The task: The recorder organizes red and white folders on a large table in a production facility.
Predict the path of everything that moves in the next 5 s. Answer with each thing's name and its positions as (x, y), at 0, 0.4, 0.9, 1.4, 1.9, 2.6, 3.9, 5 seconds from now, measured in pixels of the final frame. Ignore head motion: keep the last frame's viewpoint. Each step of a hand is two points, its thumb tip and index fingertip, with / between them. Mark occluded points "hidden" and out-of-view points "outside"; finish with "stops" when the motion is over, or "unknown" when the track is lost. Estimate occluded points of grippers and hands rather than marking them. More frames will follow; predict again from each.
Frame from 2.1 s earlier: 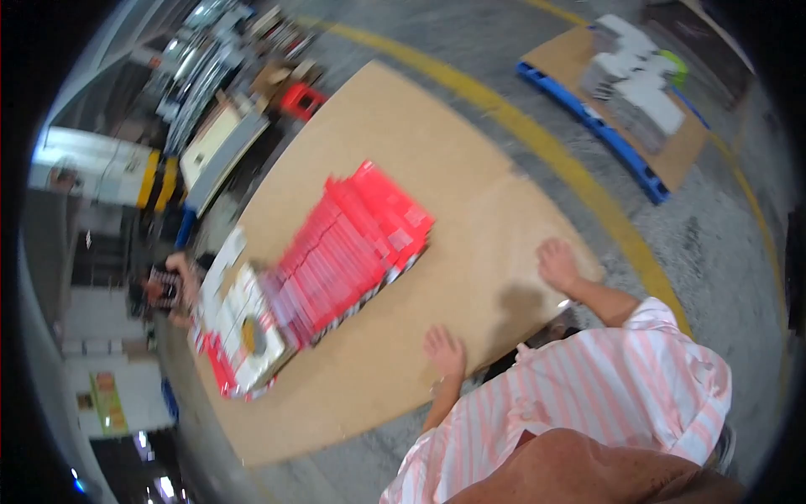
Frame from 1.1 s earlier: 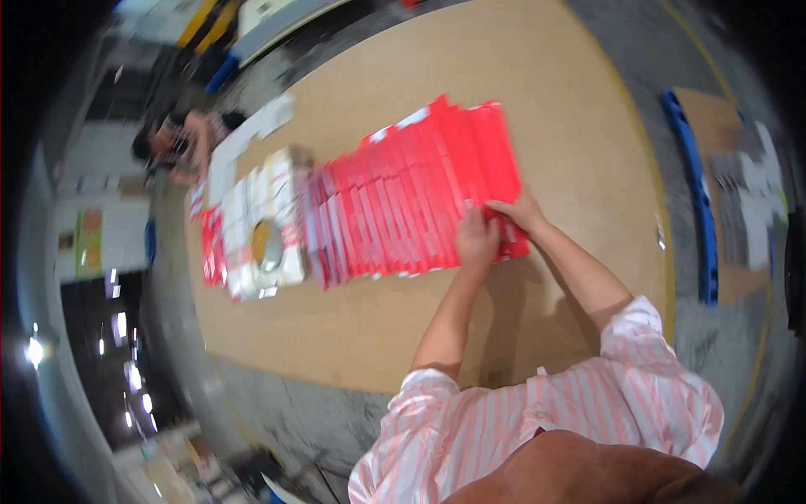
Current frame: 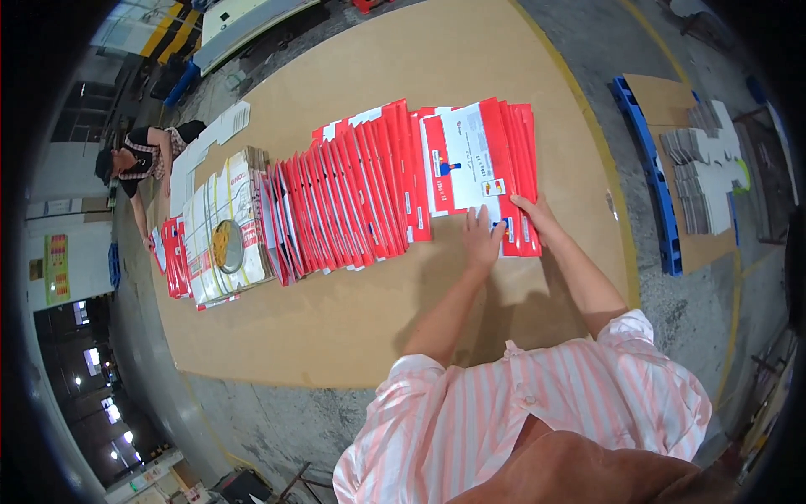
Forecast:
bundle of red and white folded cartons: (481, 170) (520, 209) (561, 308) (483, 331) (455, 334) (434, 312) (445, 345) (466, 372)
single red and white folded carton: (419, 176) (419, 176) (419, 176) (419, 176) (419, 176) (419, 176) (419, 176) (449, 284)
left hand: (499, 224)/(476, 210) (497, 256)/(514, 237) (532, 311)/(560, 289) (468, 338)/(453, 307) (453, 334)/(442, 313) (437, 325)/(434, 300) (429, 339)/(429, 300) (444, 361)/(461, 330)
right hand: (513, 199)/(522, 191) (555, 240)/(552, 221) (585, 318)/(596, 251) (505, 329)/(496, 269) (473, 344)/(459, 278) (469, 362)/(486, 323) (451, 195)/(447, 200) (490, 271)/(474, 262)

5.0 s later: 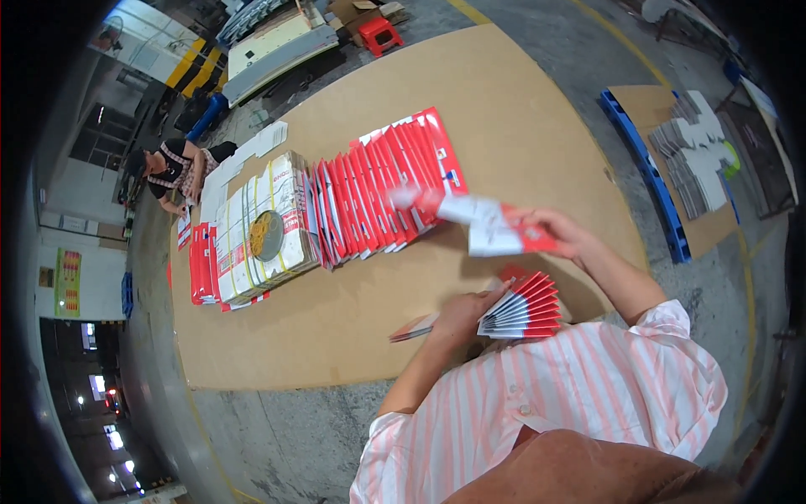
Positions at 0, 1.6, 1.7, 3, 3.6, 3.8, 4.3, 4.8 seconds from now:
bundle of red and white folded cartons: (514, 310) (369, 324) (366, 324) (367, 335) (368, 331) (368, 332) (366, 330) (371, 317)
yellow rubber band: hidden hidden hidden hidden hidden hidden (278, 214) (302, 238)
left hand: (488, 319)/(502, 282) (367, 347)/(364, 343) (364, 349)/(361, 345) (360, 356)/(339, 327) (364, 357)/(341, 327) (364, 357)/(341, 328) (362, 358)/(341, 328) (366, 350)/(359, 336)
right hand: (521, 215)/(506, 213) (359, 282)/(351, 292) (350, 284)/(344, 293) (279, 200)/(278, 200) (283, 221)/(286, 219) (277, 211)/(278, 210) (275, 209)/(276, 208) (298, 233)/(302, 232)

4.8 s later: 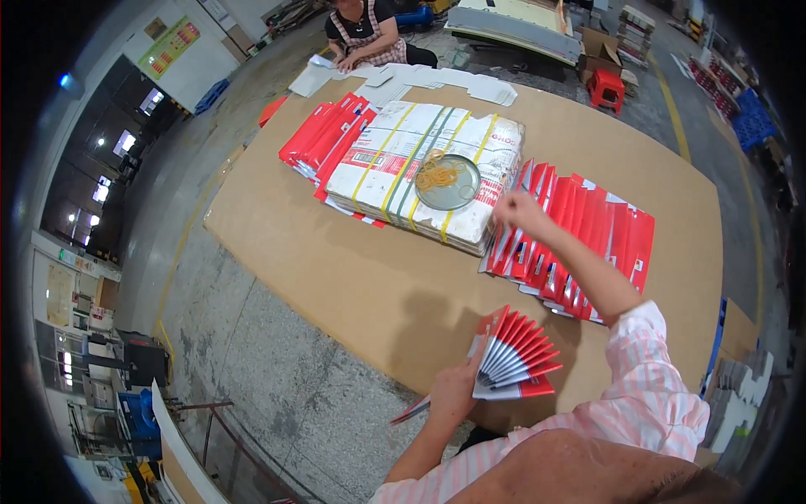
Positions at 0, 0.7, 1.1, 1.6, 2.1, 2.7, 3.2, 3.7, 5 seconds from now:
bundle of red and white folded cartons: (508, 360) (539, 382) (536, 356) (534, 385) (533, 355) (528, 381) (537, 376) (530, 387) (519, 401)
yellow rubber band: (499, 223) (557, 313) (599, 397) (595, 386) (592, 376) hidden hidden hidden hidden
left hand: (476, 384)/(479, 366) (503, 388)/(500, 380) (504, 376)/(502, 367) (521, 376)/(515, 365) (492, 372)/(496, 363) (516, 366)/(510, 359) (524, 376)/(514, 366) (519, 390)/(518, 362) (497, 395)/(496, 392)
right hand: (500, 215)/(504, 217) (580, 370)/(581, 375) (617, 409)/(606, 379) (544, 401)/(541, 375) (591, 398)/(598, 353) (526, 389)/(524, 376) (570, 386)/(565, 346) (567, 369)/(565, 346) (556, 388)/(556, 351)

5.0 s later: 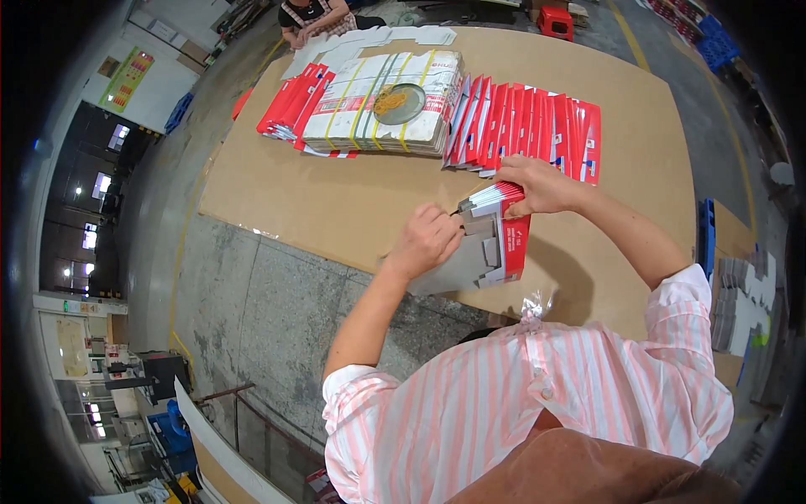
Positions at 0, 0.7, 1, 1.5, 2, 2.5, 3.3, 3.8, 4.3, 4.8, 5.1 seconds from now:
bundle of red and white folded cartons: (481, 237) (488, 235) (489, 234) (507, 235) (518, 235) (519, 240) (576, 261) (568, 258) (597, 266) (628, 266) (616, 260)
left hand: (459, 236)/(456, 228) (477, 223)/(468, 214) (478, 222)/(473, 218) (489, 227)/(485, 222) (502, 237)/(496, 220) (502, 239)/(500, 222) (557, 267)/(559, 251) (537, 256)/(528, 244) (562, 276)/(557, 264) (563, 225)/(563, 211) (570, 266)/(569, 249)
right hand: (512, 220)/(500, 186) (510, 221)/(505, 172) (509, 221)/(505, 175) (538, 202)/(541, 179) (558, 189)/(558, 179) (553, 213)/(545, 205) (578, 278)/(597, 234) (572, 290)/(603, 241) (611, 320)/(622, 285) (617, 302)/(623, 284) (593, 312)/(603, 289)

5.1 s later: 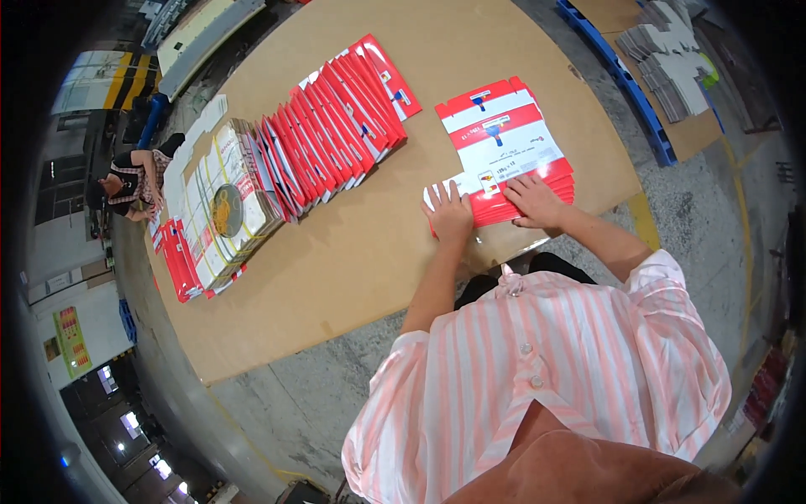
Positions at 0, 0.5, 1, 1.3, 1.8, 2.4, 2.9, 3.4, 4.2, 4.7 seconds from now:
bundle of red and white folded cartons: (501, 154) (502, 158) (505, 150) (504, 151) (504, 154) (502, 150) (508, 158) (512, 168) (526, 181) (522, 176)
left hand: (465, 197)/(451, 183) (470, 214)/(456, 195) (505, 186)/(487, 162) (517, 201)/(500, 177) (477, 178)/(465, 165) (489, 198)/(476, 178) (459, 214)/(448, 197) (462, 167)/(458, 170) (475, 195)/(475, 181) (483, 186)/(467, 187)
right hand: (517, 219)/(509, 193) (529, 207)/(530, 177) (526, 205)/(527, 174) (527, 214)/(527, 183) (524, 204)/(525, 173) (525, 196)/(526, 165) (530, 212)/(536, 183) (557, 165)/(556, 168) (568, 198)/(566, 171) (561, 187)/(561, 173)

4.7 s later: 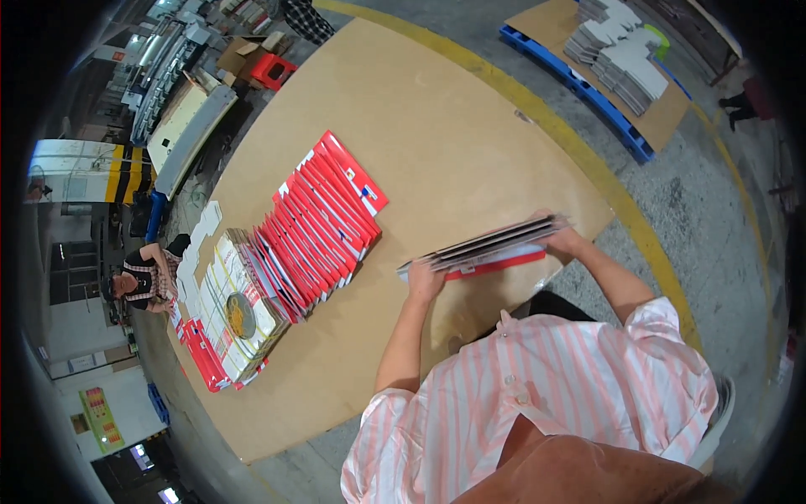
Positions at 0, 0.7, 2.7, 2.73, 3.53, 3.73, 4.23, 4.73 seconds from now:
bundle of red and white folded cartons: (486, 248) (487, 158) (456, 166) stops
bundle of red and white folded cartons: (335, 193) (335, 193) (314, 228) (315, 228) (358, 199) (355, 226) (323, 316) (334, 349)
left hand: (456, 263)/(444, 266) (482, 193)/(478, 181) (351, 269)/(334, 254) (350, 269)/(334, 254) (380, 235)/(383, 215) (389, 259)/(395, 246) (325, 365)/(310, 352) (343, 381)/(320, 353)
right hand: (530, 242)/(528, 227) (524, 178)/(524, 157) (339, 237)/(344, 213) (339, 238)/(345, 214) (412, 212)/(409, 177) (431, 214)/(424, 192) (369, 298)/(334, 254) (368, 348)/(357, 327)

